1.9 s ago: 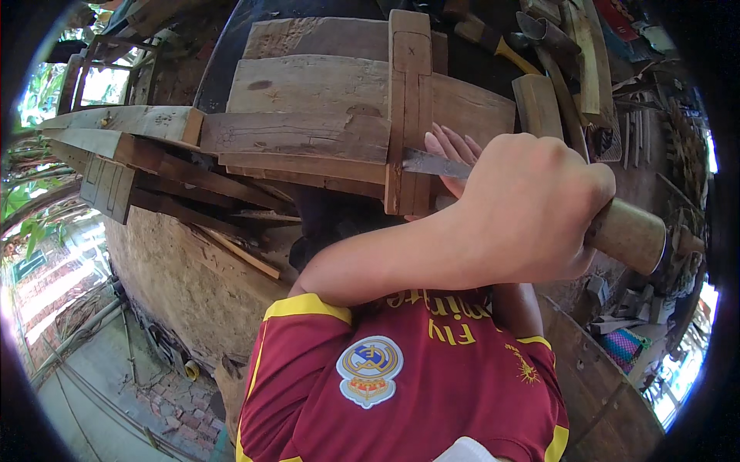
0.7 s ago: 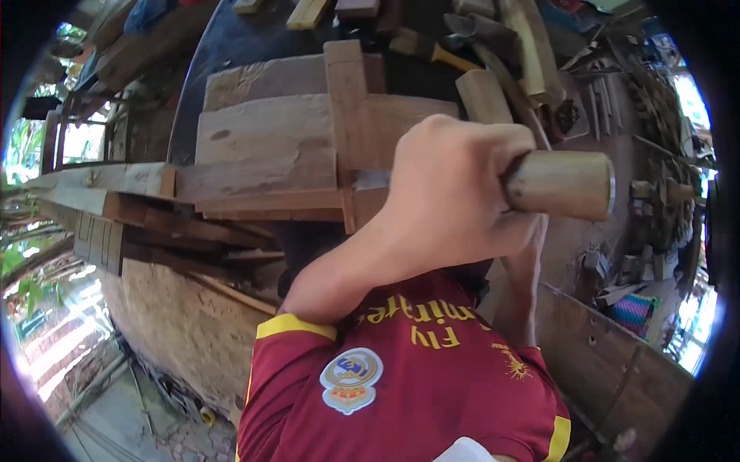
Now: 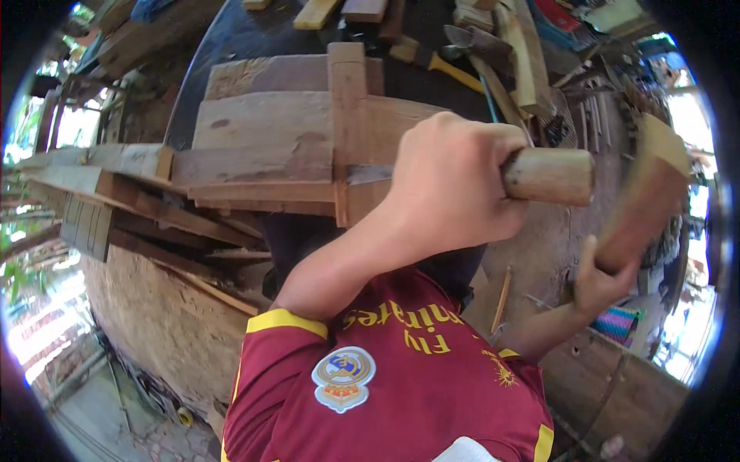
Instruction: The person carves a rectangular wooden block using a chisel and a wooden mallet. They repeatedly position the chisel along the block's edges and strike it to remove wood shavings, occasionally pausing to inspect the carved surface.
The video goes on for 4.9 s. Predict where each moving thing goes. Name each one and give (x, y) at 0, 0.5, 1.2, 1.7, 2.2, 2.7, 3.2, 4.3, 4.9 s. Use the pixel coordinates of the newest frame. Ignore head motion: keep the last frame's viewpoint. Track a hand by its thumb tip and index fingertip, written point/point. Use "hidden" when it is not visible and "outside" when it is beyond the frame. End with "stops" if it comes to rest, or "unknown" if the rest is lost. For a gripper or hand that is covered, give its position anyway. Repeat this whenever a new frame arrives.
wooden-handled steel chisel: (465, 176) (468, 171) (467, 173) (462, 175) (457, 176) (453, 179) (397, 279) (326, 260) (467, 253)
thick pale wooden mallet block: (638, 202) (626, 225) (624, 240) (599, 255) (560, 209) (546, 201) (510, 186) (404, 116) (414, 109)
narrow pencil-marked wooden workpiece: (351, 131) (351, 131) (351, 131) (351, 131) (351, 131) (351, 131) (351, 131) (347, 152) (355, 152)
left hand: (508, 187)/(497, 162) (517, 188)/(509, 166) (512, 188)/(510, 171) (508, 186)/(501, 175) (503, 186)/(495, 175) (496, 191)/(488, 178) (426, 306)/(449, 275) (364, 248)/(344, 250) (523, 296)/(517, 283)
right hand: (594, 233)/(627, 233) (594, 215)/(627, 206) (593, 223)/(620, 219) (554, 228)/(587, 230) (511, 227)/(548, 219) (493, 235)/(535, 219) (474, 227)/(502, 202) (404, 161)/(439, 103) (409, 152)/(439, 106)

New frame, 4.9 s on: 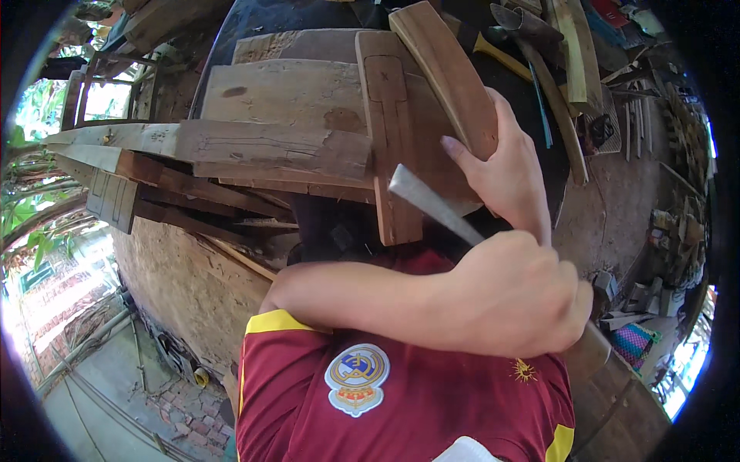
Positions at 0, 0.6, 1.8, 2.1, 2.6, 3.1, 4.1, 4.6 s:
wooden-handled steel chisel: (497, 256) (467, 276) (355, 240) (352, 245) (343, 243) (465, 275) (502, 190) (500, 191)
thick pale wooden mallet block: (454, 92) (494, 103) (512, 139) (512, 140) (511, 143) (517, 139) (540, 132) (540, 131)
narrow pencil-marked wooden workpiece: (390, 133) (390, 133) (397, 125) (387, 121) stops
left hand: (547, 313)/(543, 298) (510, 325)/(505, 313) (388, 243)/(422, 215) (371, 251)/(409, 209) (364, 246)/(398, 203) (504, 301)/(512, 284) (546, 223)/(546, 190) (545, 226)/(546, 194)
right hand: (448, 137)/(482, 90) (472, 145)/(501, 107) (489, 171)/(503, 143) (488, 173)/(503, 143) (488, 176)/(504, 145) (497, 173)/(506, 145) (508, 170)/(509, 136) (508, 171)/(512, 136)

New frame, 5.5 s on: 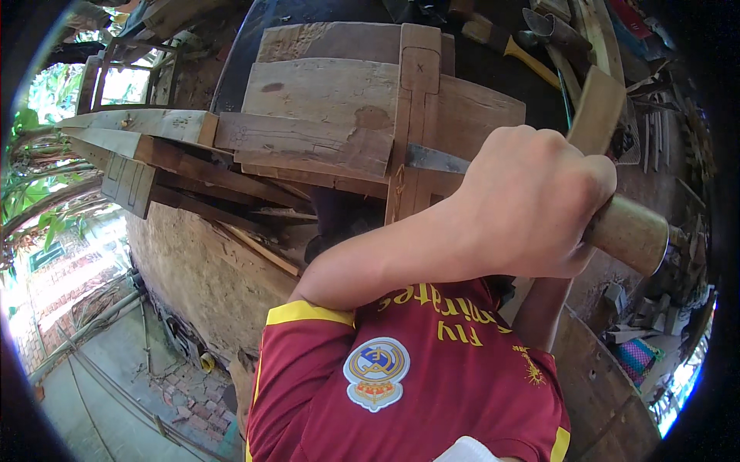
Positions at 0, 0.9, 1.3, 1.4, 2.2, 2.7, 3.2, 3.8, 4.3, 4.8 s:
wooden-handled steel chisel: (532, 194) (538, 179) (538, 179) (535, 178) (532, 177) (528, 178) (525, 172) (522, 165) (521, 162) (239, 219)
thick pale wooden mallet block: (586, 144) (667, 280) (659, 261) (666, 222) (642, 213) (639, 241) (634, 253) (640, 233) (620, 203) (586, 182)
left hand: (571, 229)/(573, 199) (578, 224)/(579, 190) (574, 214)/(575, 188) (574, 212)/(574, 188) (571, 206)/(569, 188) (571, 205)/(565, 187) (569, 198)/(564, 181) (567, 190)/(562, 171) (572, 183)/(563, 163) (297, 196)/(243, 153)
right hand: (552, 187)/(557, 151) (652, 251)/(684, 260) (631, 243)/(665, 249) (622, 240)/(657, 243) (593, 234)/(633, 233) (600, 235)/(628, 232) (599, 226)/(633, 233) (601, 225)/(631, 220) (576, 219)/(613, 213) (554, 210)/(590, 190)

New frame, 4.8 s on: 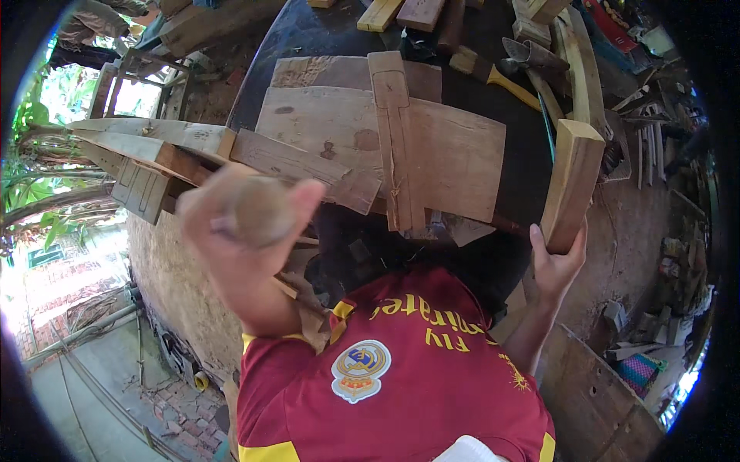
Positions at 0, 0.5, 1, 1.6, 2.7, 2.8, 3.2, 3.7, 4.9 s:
wooden-handled steel chisel: (252, 215) (289, 214) (321, 231) (392, 248) (358, 260) (352, 260) (478, 280) (504, 211) (509, 174)
thick pale wooden mallet block: (569, 194) (569, 186) (570, 181) (569, 179) (555, 176) (552, 177) (549, 181) (547, 176) (542, 173)
left hand: (302, 199)/(260, 159) (342, 190)/(315, 148) (344, 195)/(326, 168) (437, 241)/(393, 181) (412, 234)/(384, 225) (408, 232)/(382, 231) (528, 323)/(522, 309) (536, 259)/(548, 226) (551, 197)/(546, 176)
right hand: (540, 223)/(573, 201) (538, 214)/(575, 196) (541, 214)/(578, 193) (541, 215)/(577, 195) (536, 215)/(569, 188) (535, 216)/(566, 187) (535, 222)/(563, 187) (539, 211)/(556, 185) (535, 218)/(552, 197)

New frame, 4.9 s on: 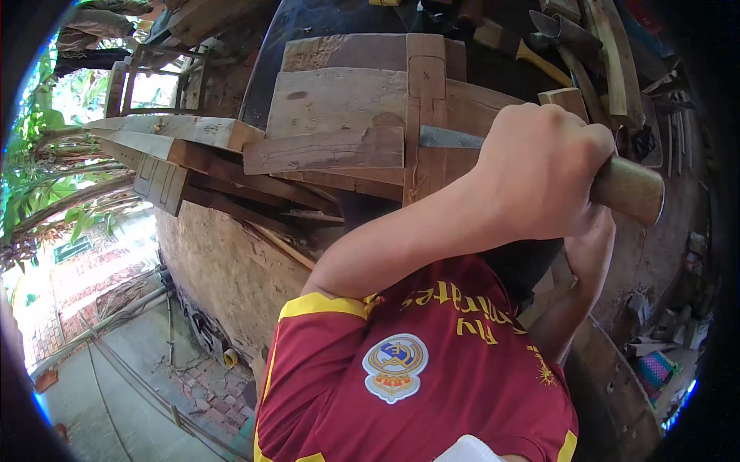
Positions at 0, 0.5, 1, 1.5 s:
wooden-handled steel chisel: (539, 159) (540, 152) (538, 146) (537, 134)
thick pale wooden mallet block: (573, 156) (577, 156) (675, 222) (627, 184)
left hand: (584, 187)/(578, 164) (589, 171)/(579, 153) (591, 172)/(580, 145) (590, 146)/(576, 127)
right hand: (565, 204)/(583, 182) (561, 206)/(585, 179) (650, 212)/(676, 208) (603, 206)/(631, 183)

